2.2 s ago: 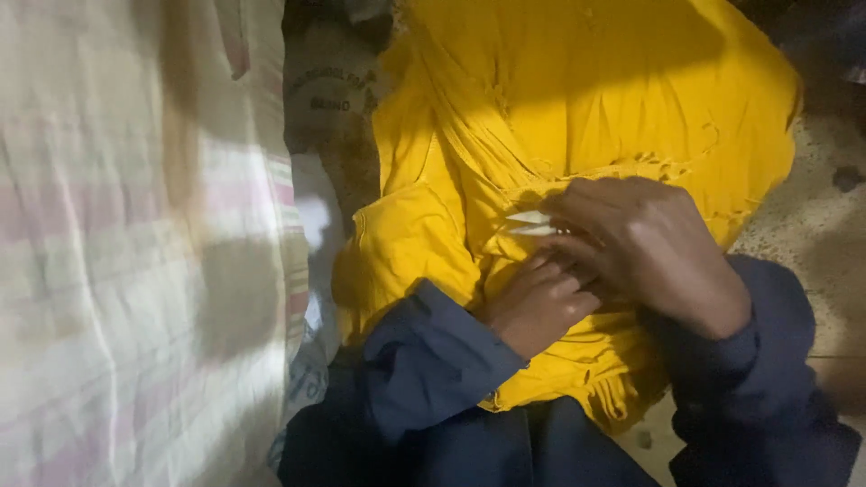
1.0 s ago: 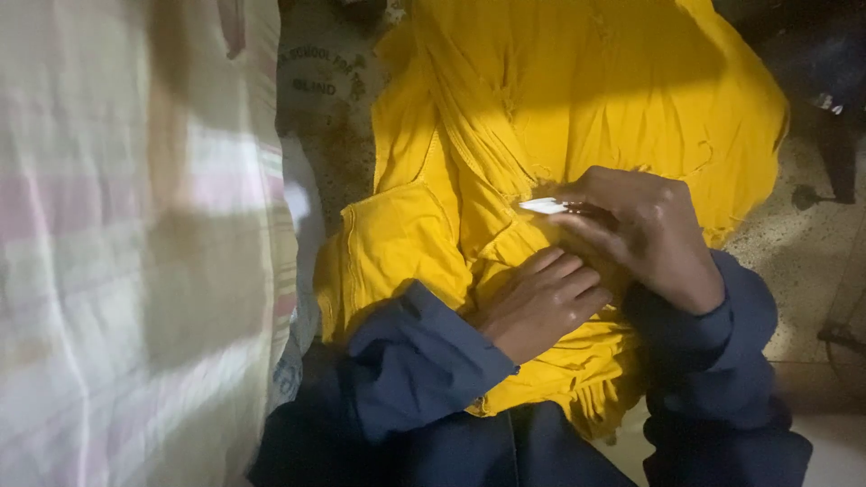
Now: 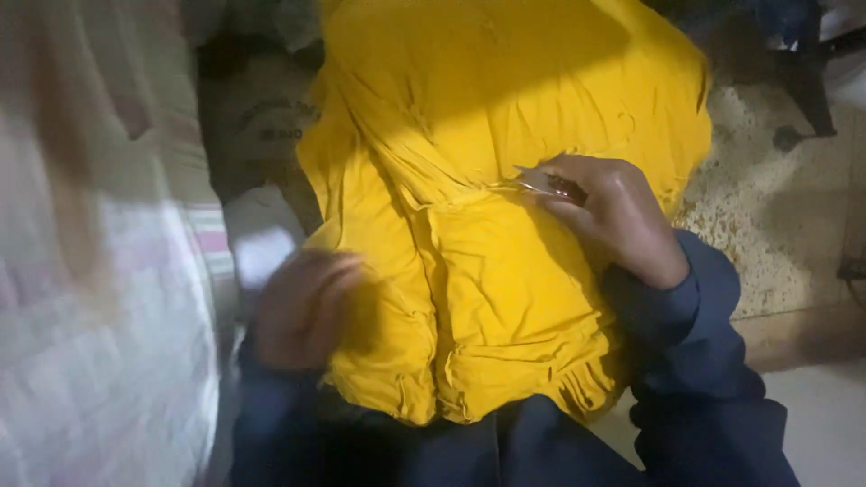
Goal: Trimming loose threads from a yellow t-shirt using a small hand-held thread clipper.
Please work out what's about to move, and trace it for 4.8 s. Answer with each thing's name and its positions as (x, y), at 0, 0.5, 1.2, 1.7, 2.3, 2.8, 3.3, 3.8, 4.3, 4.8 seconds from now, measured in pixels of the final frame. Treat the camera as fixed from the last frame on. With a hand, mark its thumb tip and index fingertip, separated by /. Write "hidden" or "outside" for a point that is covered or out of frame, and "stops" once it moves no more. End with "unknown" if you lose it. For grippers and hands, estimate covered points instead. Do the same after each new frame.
small metal thread clipper: (555, 188) (596, 185) (602, 269) (636, 269) (591, 274) (576, 274) (575, 276) (575, 282) (573, 287) (589, 280)
yellow t-shirt: (494, 189) (499, 183) (517, 189) stops
left hand: (354, 276)/(359, 260) (320, 175)/(306, 166) (538, 255)/(551, 261) (538, 274)/(554, 272) (533, 263)/(533, 259) (534, 271)/(539, 259) (536, 274)/(544, 270) (536, 268)/(550, 271) (536, 274)/(554, 272) (531, 277)/(549, 276)
right hand: (540, 207)/(538, 182) (558, 188)/(554, 178) (573, 277)/(565, 250) (601, 256)/(596, 266) (580, 285)/(579, 282) (559, 283)/(564, 278) (560, 280)/(563, 281) (557, 287)/(566, 289) (542, 297)/(558, 281) (568, 290)/(575, 273)

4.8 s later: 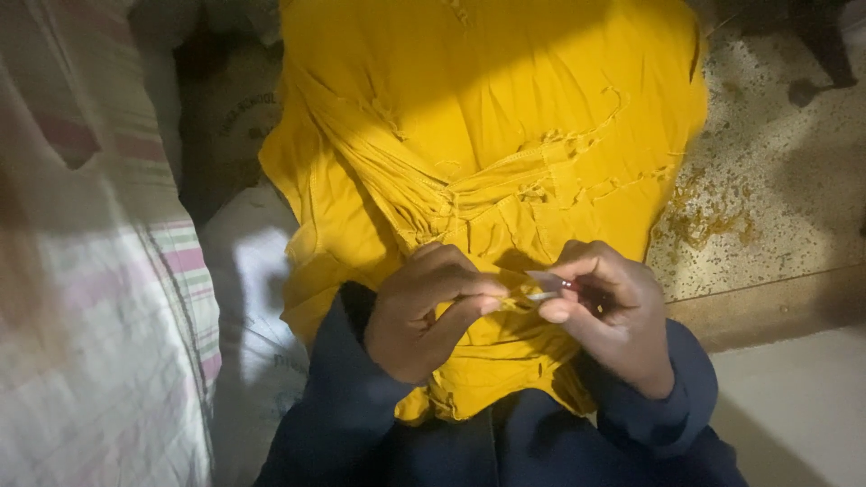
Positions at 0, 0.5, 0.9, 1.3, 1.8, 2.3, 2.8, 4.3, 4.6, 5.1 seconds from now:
small metal thread clipper: (560, 287) (615, 268) (516, 249) (707, 222) (498, 229) (557, 326) (547, 339) (487, 243) (620, 217) (525, 234)
left hand: (489, 295)/(507, 293) (240, 296)/(253, 297) (300, 294)/(304, 294) (437, 256)/(436, 238) (405, 293)/(399, 289) (473, 329)/(485, 316) (491, 346)/(504, 321) (331, 289)/(317, 299) (428, 242)/(421, 219) (407, 237)/(413, 246)
right hand: (538, 298)/(546, 279) (589, 283)/(592, 256) (499, 250)/(495, 233) (686, 202)/(696, 189) (469, 252)/(461, 227) (512, 343)/(520, 315) (519, 359)/(534, 322) (465, 261)/(468, 221) (591, 193)/(584, 206) (512, 251)/(527, 216)

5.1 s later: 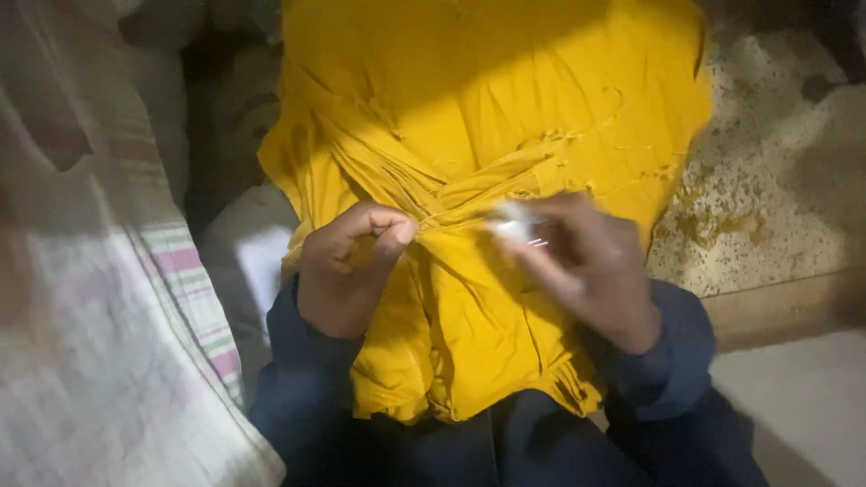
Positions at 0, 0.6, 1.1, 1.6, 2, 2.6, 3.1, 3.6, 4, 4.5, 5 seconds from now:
small metal thread clipper: (525, 227) (601, 179) (622, 230) (659, 274) (605, 295) (583, 301) (573, 299) (641, 271) (551, 249) (560, 195) (677, 303)
yellow t-shirt: (476, 189) (482, 199) (499, 187) (513, 190) (507, 188) (514, 189) (506, 189) (497, 192) (476, 195) (484, 194) (530, 181)
left hand: (403, 228)/(411, 239) (314, 190)/(304, 172) (554, 224)/(539, 222) (568, 291)/(573, 290) (533, 272)/(541, 267) (539, 275)/(547, 272) (535, 283)/(547, 281) (421, 367)/(425, 368) (280, 284)/(281, 269) (489, 241)/(486, 230) (589, 278)/(589, 250)
right hand: (512, 245)/(528, 210) (575, 191)/(589, 173) (579, 224)/(577, 195) (613, 260)/(605, 252) (591, 308)/(598, 281) (564, 308)/(569, 296) (555, 306)/(560, 298) (626, 279)/(621, 260) (543, 259)/(549, 242) (535, 210)/(541, 186) (627, 284)/(613, 291)

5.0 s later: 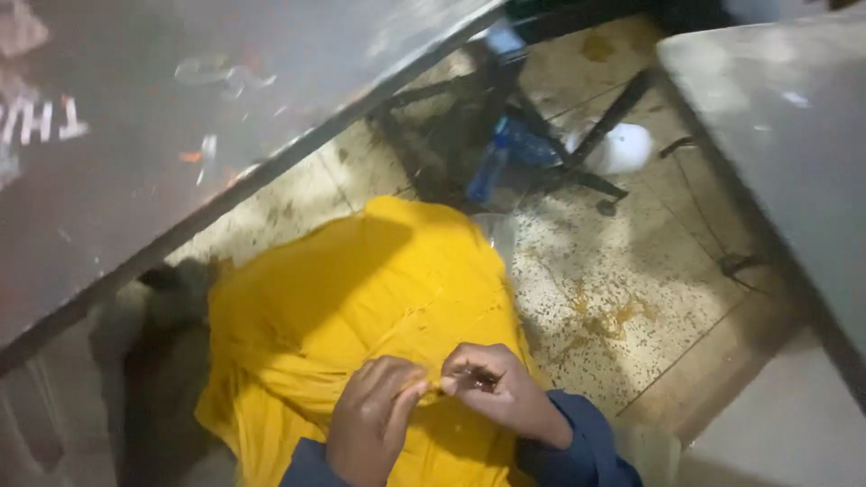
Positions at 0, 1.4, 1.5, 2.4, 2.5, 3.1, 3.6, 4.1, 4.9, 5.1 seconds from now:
small metal thread clipper: (478, 379) (447, 398) (443, 401) (438, 405) (448, 399) (451, 395) (436, 396) (377, 377) (394, 389) (397, 389)
yellow t-shirt: (372, 345) (382, 369) (382, 369) (374, 373) (377, 369) (377, 369) (374, 372) (372, 369) (391, 335) (393, 337)
left hand: (420, 386)/(419, 370) (399, 400)/(407, 407) (398, 398)/(410, 401) (386, 401)/(395, 406) (365, 393)/(371, 395) (170, 396)/(179, 399) (343, 391)/(341, 377) (310, 374)/(312, 368) (327, 378)/(331, 390) (330, 377)/(332, 393)
right hand: (441, 380)/(446, 389) (442, 417)/(444, 405) (437, 413)/(440, 405) (431, 416)/(434, 410) (439, 413)/(440, 401) (445, 408)/(448, 403) (432, 412)/(434, 396) (371, 400)/(374, 376) (385, 408)/(391, 385) (386, 411)/(395, 390)

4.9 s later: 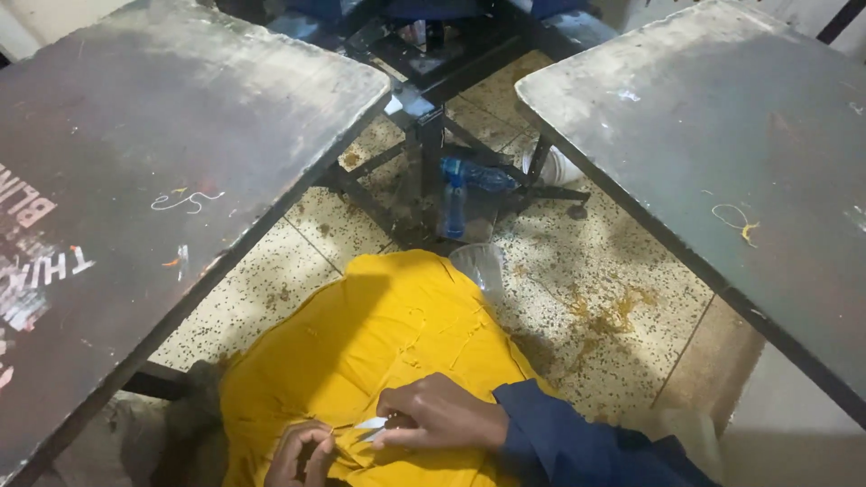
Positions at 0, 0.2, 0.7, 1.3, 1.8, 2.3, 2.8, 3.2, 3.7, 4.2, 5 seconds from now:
small metal thread clipper: (383, 425) (384, 424) (373, 431) (381, 435) (377, 435) (355, 427) (341, 434) (352, 412) (372, 407) (364, 416) (380, 369)
yellow t-shirt: (379, 379) (380, 380) (377, 396) (385, 374) (381, 387) (361, 405) (349, 406) (355, 410) (359, 409) (344, 414) (349, 419)
left hand: (326, 433)/(333, 444) (328, 431)/(334, 446) (327, 433)/(330, 441) (323, 440)/(329, 442) (325, 439)/(329, 441) (310, 436)/(311, 435) (307, 438)/(308, 438) (250, 464)/(249, 460) (332, 450)/(337, 441) (279, 453)/(288, 449) (208, 482)/(214, 482)
right hand: (375, 443)/(382, 423) (375, 445)/(386, 426) (366, 445)/(379, 434) (376, 456)/(384, 432) (372, 453)/(377, 429) (355, 445)/(367, 429) (337, 448)/(347, 432) (348, 426)/(351, 411) (369, 424)/(369, 403) (362, 436)/(361, 414) (371, 385)/(371, 370)

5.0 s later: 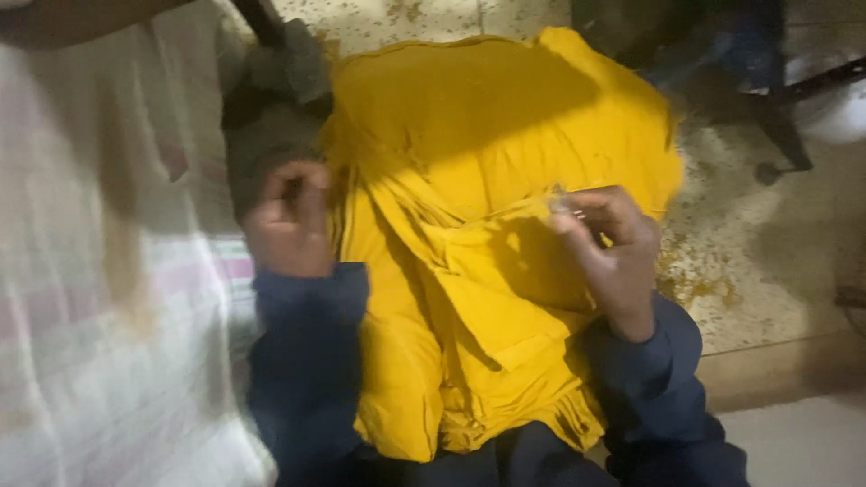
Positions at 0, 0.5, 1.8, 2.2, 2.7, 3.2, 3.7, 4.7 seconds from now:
small metal thread clipper: (572, 210) (454, 239) (624, 219) (581, 216) (664, 275) (603, 305) (589, 312) (632, 275)
yellow t-shirt: (494, 233) (492, 237) (495, 233) (495, 238) (530, 243) (524, 244) stops
left hand: (325, 183)/(327, 185) (337, 195)/(345, 199) (308, 182)/(284, 164) (551, 223)/(557, 201) (630, 287)/(633, 274) (573, 274)/(575, 285) (573, 282)/(582, 290) (532, 337)/(541, 301)
right hand: (547, 218)/(559, 202) (451, 253)/(464, 233) (599, 207)/(595, 202) (567, 226)/(566, 216) (629, 263)/(631, 256) (592, 315)/(603, 311) (566, 317)/(582, 325) (616, 275)/(607, 266)

